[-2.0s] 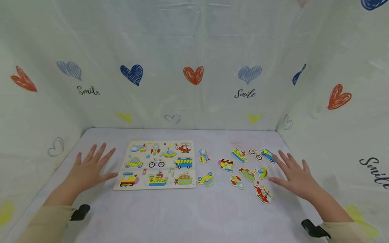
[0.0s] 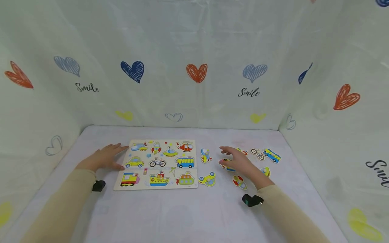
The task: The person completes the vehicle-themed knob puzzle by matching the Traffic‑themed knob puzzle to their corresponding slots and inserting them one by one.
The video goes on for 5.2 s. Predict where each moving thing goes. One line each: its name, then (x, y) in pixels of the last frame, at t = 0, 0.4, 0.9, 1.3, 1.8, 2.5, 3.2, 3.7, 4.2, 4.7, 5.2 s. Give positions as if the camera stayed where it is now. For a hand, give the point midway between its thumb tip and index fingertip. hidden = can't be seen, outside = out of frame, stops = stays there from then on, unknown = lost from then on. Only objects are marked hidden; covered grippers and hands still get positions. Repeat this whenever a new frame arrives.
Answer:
blue and yellow airplane puzzle piece: (205, 155) (205, 155) (205, 155) (205, 155) (205, 155) (204, 154) (200, 154) (202, 154) (194, 150) (176, 151) (159, 149)
right hand: (218, 156) (213, 154) (210, 154) (208, 155) (206, 155) (205, 154) (200, 152) (201, 153) (193, 150) (174, 149) (156, 147)

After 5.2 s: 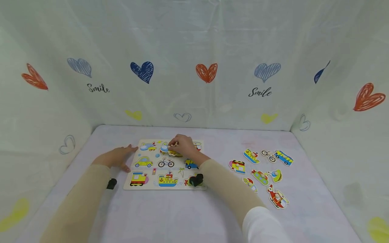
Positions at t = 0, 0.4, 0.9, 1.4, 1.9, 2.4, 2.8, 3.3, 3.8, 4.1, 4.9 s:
blue and yellow airplane puzzle piece: (167, 150) (157, 147) (150, 146) stops
right hand: (165, 148) (154, 146) (147, 144) (146, 144) (144, 144) (143, 144) (144, 146) (144, 146) (148, 144) (149, 144) (178, 147)

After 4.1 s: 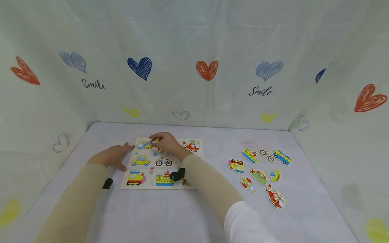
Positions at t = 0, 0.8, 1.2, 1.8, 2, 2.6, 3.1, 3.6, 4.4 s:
right hand: (147, 142) (177, 146) (189, 152) (217, 170) (226, 173) (242, 182) (244, 184) stops

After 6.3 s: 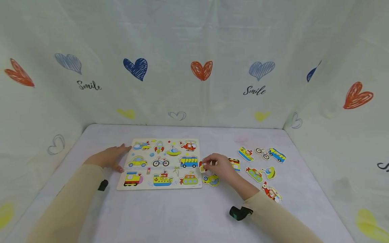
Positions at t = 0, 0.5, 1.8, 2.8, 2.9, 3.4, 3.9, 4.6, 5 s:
red and yellow rocket puzzle piece: (204, 167) (185, 161) (159, 149) stops
right hand: (201, 166) (183, 160) (157, 149) (154, 148) (154, 148) (154, 149) (159, 143) (178, 149) (193, 151)

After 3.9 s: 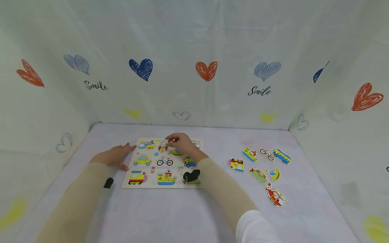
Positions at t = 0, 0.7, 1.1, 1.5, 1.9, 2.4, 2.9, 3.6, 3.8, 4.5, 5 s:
yellow flying saucer puzzle piece: (274, 174) (274, 174) (274, 174) (274, 174) (274, 174) (274, 174) (274, 174) (274, 174) (274, 173) (265, 168) (248, 165)
right hand: (163, 143) (182, 149) (197, 151) (216, 159) (241, 167) (266, 171) (274, 172) (273, 173) (273, 173) (266, 167) (248, 164)

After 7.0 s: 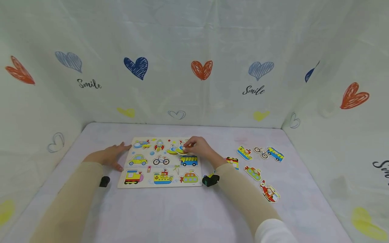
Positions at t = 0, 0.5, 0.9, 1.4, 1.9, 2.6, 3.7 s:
yellow flying saucer puzzle piece: (182, 150) (174, 150) stops
right hand: (181, 150) (174, 148) (172, 149) (171, 150) (171, 151) (174, 149) (204, 160)

